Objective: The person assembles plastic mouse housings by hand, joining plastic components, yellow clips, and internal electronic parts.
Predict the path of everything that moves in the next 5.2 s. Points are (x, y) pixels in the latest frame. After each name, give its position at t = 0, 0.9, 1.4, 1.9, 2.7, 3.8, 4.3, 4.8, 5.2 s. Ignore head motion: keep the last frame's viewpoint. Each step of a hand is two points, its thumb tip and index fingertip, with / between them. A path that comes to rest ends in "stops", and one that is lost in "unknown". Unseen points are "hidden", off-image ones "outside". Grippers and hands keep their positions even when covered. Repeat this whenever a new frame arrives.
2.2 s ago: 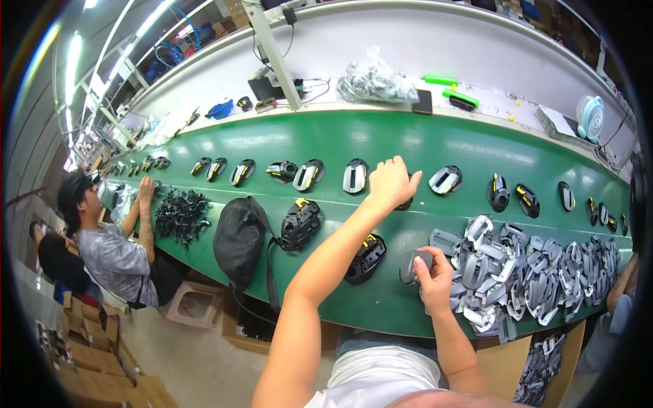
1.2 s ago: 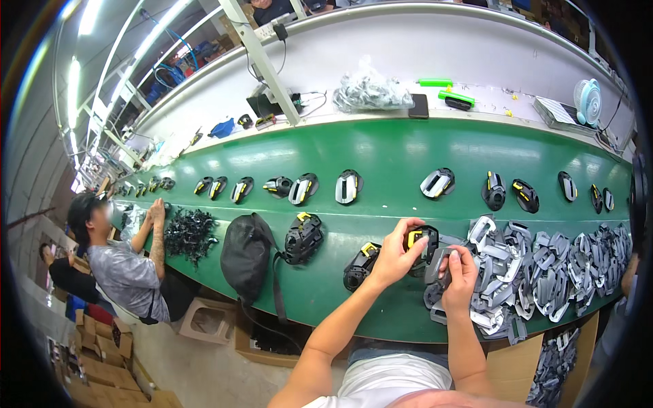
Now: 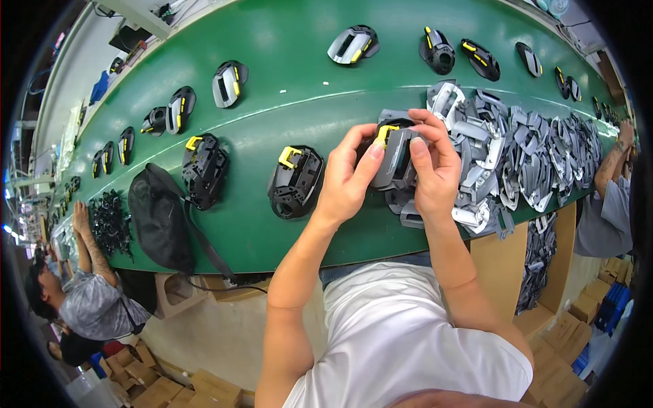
black mouse housing with yellow clips: (393, 153) (392, 163) (391, 165) (390, 173) (382, 174) (391, 153) (386, 155) (395, 157) (398, 165)
gray slotted mouse cover: (396, 159) (394, 160) (392, 161) (390, 170) (381, 187) hidden hidden hidden hidden
left hand: (382, 143)/(386, 129) (393, 166)/(382, 153) (391, 161)/(380, 155) (396, 173)/(379, 158) (344, 143)/(361, 152) (365, 143)/(372, 141) (354, 141)/(374, 138) (364, 146)/(376, 143) (367, 158)/(373, 147)
right hand: (416, 142)/(412, 134) (397, 175)/(399, 148) (400, 168)/(398, 162) (402, 178)/(399, 159) (379, 204)/(387, 181) (398, 162)/(397, 142) (392, 171)/(392, 146) (396, 167)/(390, 138) (396, 171)/(393, 149)

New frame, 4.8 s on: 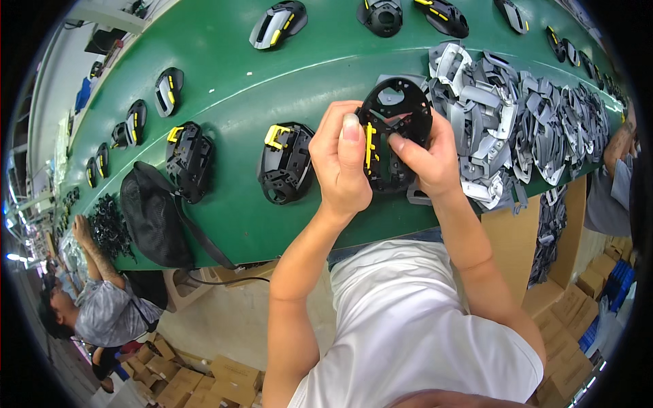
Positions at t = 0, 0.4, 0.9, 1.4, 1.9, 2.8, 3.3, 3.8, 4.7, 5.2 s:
black mouse housing with yellow clips: (393, 133) (399, 142) (393, 132) (343, 117) (199, 44) (150, 78) stops
gray slotted mouse cover: (403, 82) (403, 82) (403, 82) (403, 82) (403, 82) (391, 84) (389, 96) (400, 117) (407, 148) (400, 156)
left hand: (354, 121)/(370, 114) (360, 134)/(367, 119) (345, 122)/(367, 111) (293, 90)/(325, 94) (226, 48)/(203, 51) (386, 83)/(383, 61) (374, 73)/(366, 74) (392, 94)/(391, 107) (400, 124)/(404, 143) (394, 125)/(398, 147)
right hand: (395, 141)/(387, 107) (396, 146)/(391, 119) (390, 142)/(394, 123) (388, 128)/(382, 107) (365, 144)/(368, 126) (394, 88)/(388, 70) (400, 74)/(393, 67) (403, 88)/(409, 112) (409, 121)/(421, 142) (402, 124)/(411, 142)

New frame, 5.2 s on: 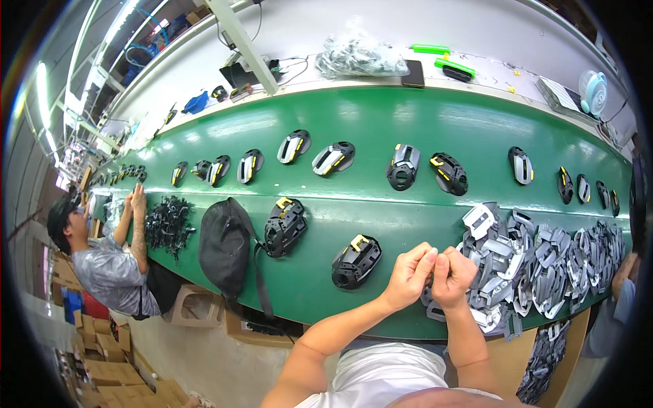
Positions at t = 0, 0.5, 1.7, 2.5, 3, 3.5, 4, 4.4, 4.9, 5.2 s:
gray slotted mouse cover: (434, 273) (433, 257) (431, 253) (432, 258) (431, 253) (430, 255) (436, 258) (435, 255) (431, 250) (434, 249)
left hand: (436, 254)/(434, 269) (422, 238)/(426, 248) (425, 243)/(425, 254) (425, 243)/(425, 249) (425, 241)/(426, 248) (426, 244)/(427, 252) (427, 246)/(429, 253) (429, 244)/(431, 251) (426, 238)/(428, 246) (427, 238)/(429, 248)
right hand: (441, 254)/(443, 268) (447, 238)/(436, 253) (442, 238)/(436, 257) (447, 241)/(434, 259) (447, 240)/(436, 258) (441, 242)/(435, 258) (450, 245)/(437, 260) (452, 238)/(440, 260) (445, 233)/(434, 251) (449, 234)/(437, 252)

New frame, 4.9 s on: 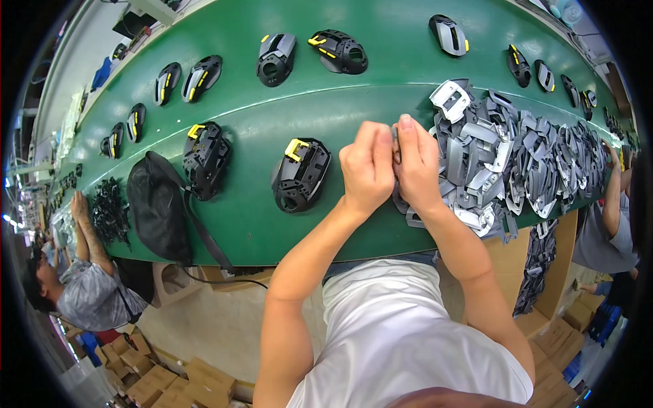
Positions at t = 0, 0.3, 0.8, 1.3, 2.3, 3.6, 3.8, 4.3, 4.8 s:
black mouse housing with yellow clips: (340, 51) (340, 51) (340, 51) (340, 51) (393, 65) (398, 128) (395, 129) (391, 138) (387, 136)
gray slotted mouse cover: (396, 145) (396, 142) (394, 144) (351, 128) (386, 120) (410, 120) (404, 127) (391, 126) (373, 149)
left hand: (386, 130)/(391, 140) (387, 129)/(392, 143) (391, 131)/(393, 141) (349, 120)/(350, 108) (405, 105)/(367, 45) (397, 118)/(393, 112) (397, 124)/(387, 110) (389, 124)/(387, 116) (334, 121)/(385, 103)
right hand: (410, 119)/(400, 145) (416, 121)/(404, 146) (413, 124)/(400, 146) (383, 125)/(389, 124) (437, 120)/(428, 123) (425, 119)/(434, 92) (413, 137)/(418, 110) (405, 143)/(408, 115) (395, 167)/(399, 148)

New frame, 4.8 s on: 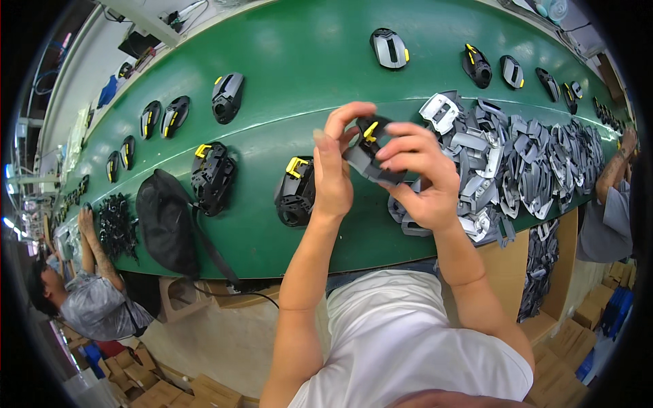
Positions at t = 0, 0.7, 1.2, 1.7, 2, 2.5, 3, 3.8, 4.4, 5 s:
black mouse housing with yellow clips: (377, 149) (378, 141) (382, 142) (393, 144) (334, 106) (285, 67) (248, 81) stops
gray slotted mouse cover: (369, 163) hidden hidden hidden hidden hidden (260, 82) stops
gray slotted mouse cover: (418, 224) (418, 224) (418, 224) (418, 224) (418, 224) (418, 224) (414, 209) (380, 169) (391, 180) (388, 171)
left hand: (329, 137)/(376, 119) (363, 124)/(373, 132) (363, 129)/(370, 132) (380, 138)/(376, 136) (343, 95)/(305, 96) (300, 76)/(273, 71) (404, 161)/(396, 153) (373, 148)/(376, 157) (384, 165)/(388, 178) (377, 161)/(386, 173)
right hand: (388, 178)/(389, 159) (399, 155)/(394, 136) (396, 153)/(390, 138) (392, 152)/(391, 133) (424, 141)/(423, 121) (428, 231)/(428, 207) (413, 219)/(419, 204) (381, 147)/(382, 154) (392, 167)/(396, 169) (401, 162)/(394, 170)

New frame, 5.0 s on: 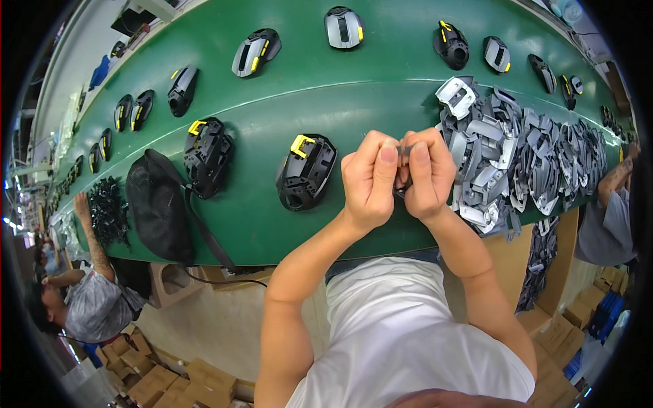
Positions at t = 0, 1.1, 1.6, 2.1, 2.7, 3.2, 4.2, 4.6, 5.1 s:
black mouse housing with yellow clips: (451, 45) (451, 45) (451, 45) (451, 45) (417, 46) (420, 33) (387, 141) (393, 133) (407, 142)
gray slotted mouse cover: (403, 158) (396, 160) (396, 159) (391, 158) (414, 134) (411, 128) (384, 140) (394, 136) (382, 134)
left hand: (393, 147)/(400, 159) (391, 142)/(394, 160) (387, 138)/(394, 157) (381, 133)/(384, 137) (430, 39)/(389, 23) (430, 38)/(394, 12) (373, 127)/(379, 113) (383, 125)/(374, 107) (355, 132)/(358, 116)
right hand: (418, 149)/(409, 157) (407, 145)/(400, 157) (414, 145)/(403, 159) (400, 135)/(392, 143) (412, 138)/(421, 126) (409, 131)/(412, 114) (405, 124)/(407, 109) (411, 127)/(420, 125) (404, 118)/(407, 117)

